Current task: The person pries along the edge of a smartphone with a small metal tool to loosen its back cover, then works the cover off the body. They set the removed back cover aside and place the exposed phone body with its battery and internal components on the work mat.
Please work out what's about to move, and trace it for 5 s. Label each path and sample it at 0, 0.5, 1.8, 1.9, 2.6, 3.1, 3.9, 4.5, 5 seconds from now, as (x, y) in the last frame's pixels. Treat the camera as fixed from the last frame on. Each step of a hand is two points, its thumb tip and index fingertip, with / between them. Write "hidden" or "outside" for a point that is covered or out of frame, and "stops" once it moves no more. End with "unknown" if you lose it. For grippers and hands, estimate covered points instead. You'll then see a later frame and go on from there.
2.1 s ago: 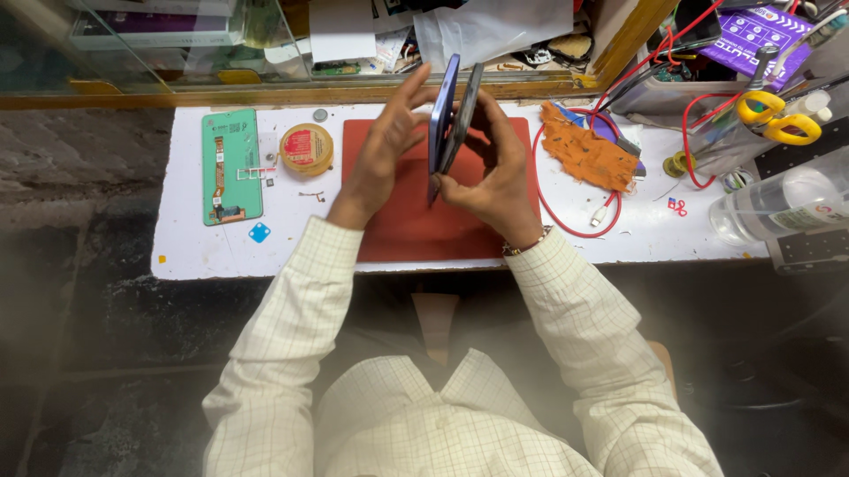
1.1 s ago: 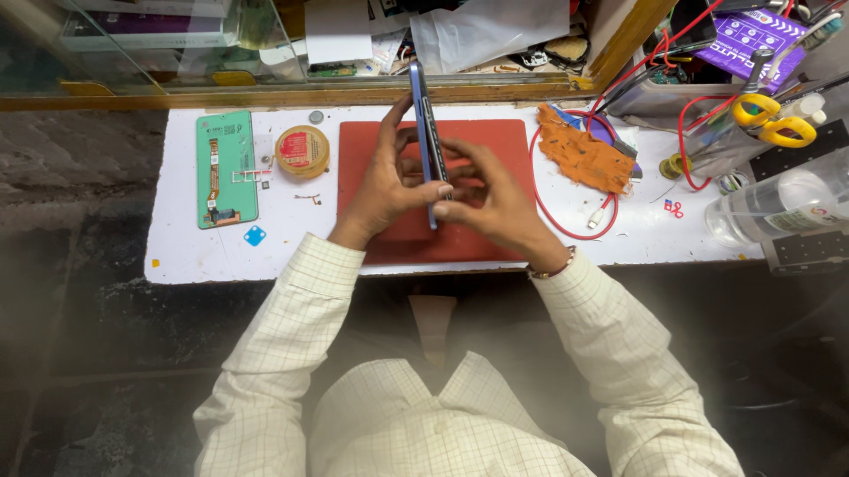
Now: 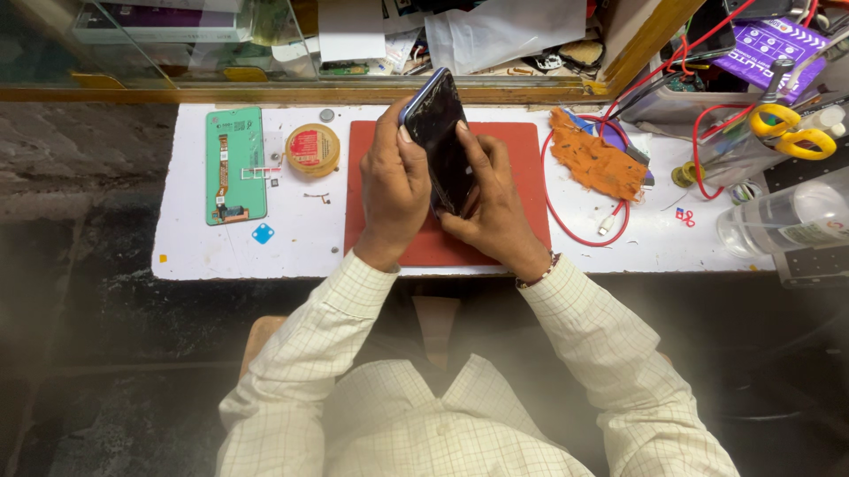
black smartphone body: (443, 143) (433, 144) (481, 162) (481, 161) (467, 143) (474, 162) (476, 178) (484, 177) (462, 173)
blue phone back cover: (422, 95) (406, 98) (478, 148) (475, 150) (439, 156) (454, 151) (502, 151) (505, 150) (473, 144)
left hand: (406, 133)/(409, 97) (389, 132)/(395, 105) (531, 123)/(407, 64) (522, 123)/(409, 62) (458, 133)/(427, 54) (473, 136)/(428, 53) (451, 135)/(453, 70) (458, 145)/(451, 66) (456, 154)/(430, 55)
right hand: (444, 215)/(463, 124) (445, 211)/(455, 127) (486, 192)/(468, 167) (480, 190)/(464, 167) (471, 197)/(457, 139) (465, 190)/(453, 148) (530, 168)/(478, 168) (539, 159)/(487, 146) (507, 151)/(471, 154)

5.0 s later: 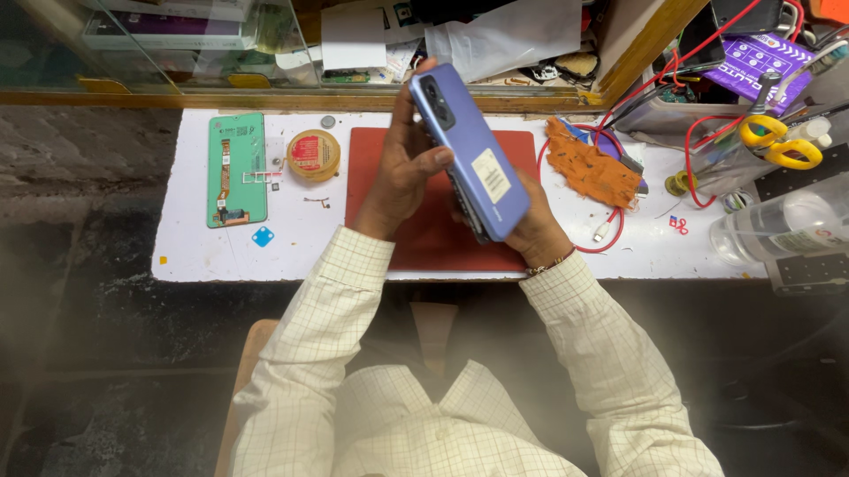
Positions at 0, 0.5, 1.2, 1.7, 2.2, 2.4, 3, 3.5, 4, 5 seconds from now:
black smartphone body: (460, 179) (441, 145) (452, 150) (466, 139) (476, 144) (478, 141) (477, 141) (469, 138) (473, 162) (367, 185)
blue phone back cover: (471, 151) (454, 129) (460, 119) (480, 109) (489, 111) (490, 111) (490, 111) (480, 105) (445, 111) (465, 154)
small flat metal pry tool: (630, 163) (630, 163) (631, 163) (639, 138) (518, 122) (517, 120) (516, 120) (500, 113) (483, 111) (611, 167)
left hand: (454, 160)/(430, 64) (471, 184)/(436, 83) (480, 174)/(442, 96) (488, 166)/(457, 81) (490, 164)/(469, 93) (489, 162)/(471, 93) (490, 162)/(474, 95) (490, 159)/(466, 89) (491, 184)/(462, 104) (326, 160)/(363, 128)
right hand: (504, 158)/(469, 161) (559, 154)/(567, 149) (641, 163)/(645, 153) (640, 142)/(645, 134) (530, 129)/(534, 105) (524, 128)/(527, 105) (521, 134)/(525, 113) (505, 139)/(499, 105) (507, 121)/(492, 104) (494, 190)/(493, 167)

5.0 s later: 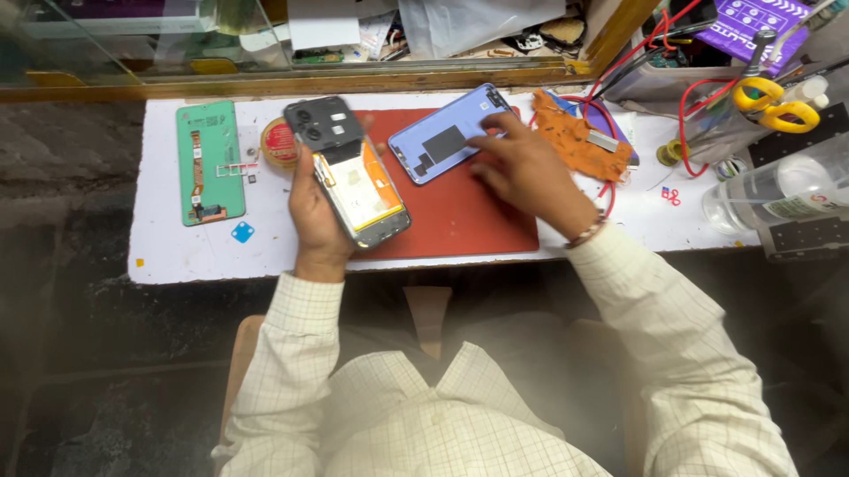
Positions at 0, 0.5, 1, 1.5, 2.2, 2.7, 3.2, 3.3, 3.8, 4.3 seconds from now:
black smartphone body: (346, 172) (411, 170) (415, 154) (421, 179) (428, 159) (431, 163) (442, 173) stops
blue phone back cover: (448, 134) (512, 74) (204, 144) (215, 158) stops
left hand: (300, 148)/(338, 112) (374, 133)/(400, 126) (386, 127)/(398, 105) (375, 128)/(388, 114) (380, 142)/(390, 130) (384, 153)/(393, 135) (409, 187)/(403, 156) (414, 191)/(412, 166) (417, 196)/(414, 188) (419, 196)/(413, 189)
right hand: (480, 170)/(479, 146) (524, 114)/(530, 107) (241, 160)/(237, 149) (316, 127)/(290, 112) (441, 227)/(466, 145) (454, 221)/(472, 142) (473, 218)/(485, 130) stops

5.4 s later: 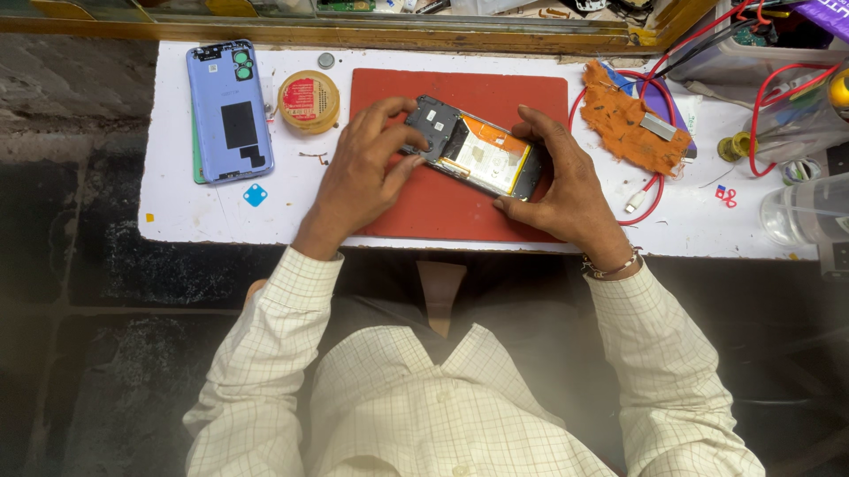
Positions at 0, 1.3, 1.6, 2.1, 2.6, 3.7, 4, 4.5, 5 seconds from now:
black smartphone body: (474, 148) (470, 153) (470, 155) (472, 159) (483, 171) stops
left hand: (421, 165)/(418, 146) (432, 178)/(435, 148) (432, 182)/(438, 153) (432, 193)/(433, 164) (431, 204)/(430, 130) (438, 221)/(427, 127) (436, 223)/(418, 129) (425, 225)/(401, 132) (434, 224)/(415, 138)
right hand: (500, 204)/(523, 109) (488, 184)/(491, 160) (486, 188)/(485, 173) (507, 182)/(506, 157) (576, 147)/(573, 123) (573, 155)/(573, 140) (580, 165)/(582, 145) (582, 178)/(591, 149) (594, 186)/(613, 158)

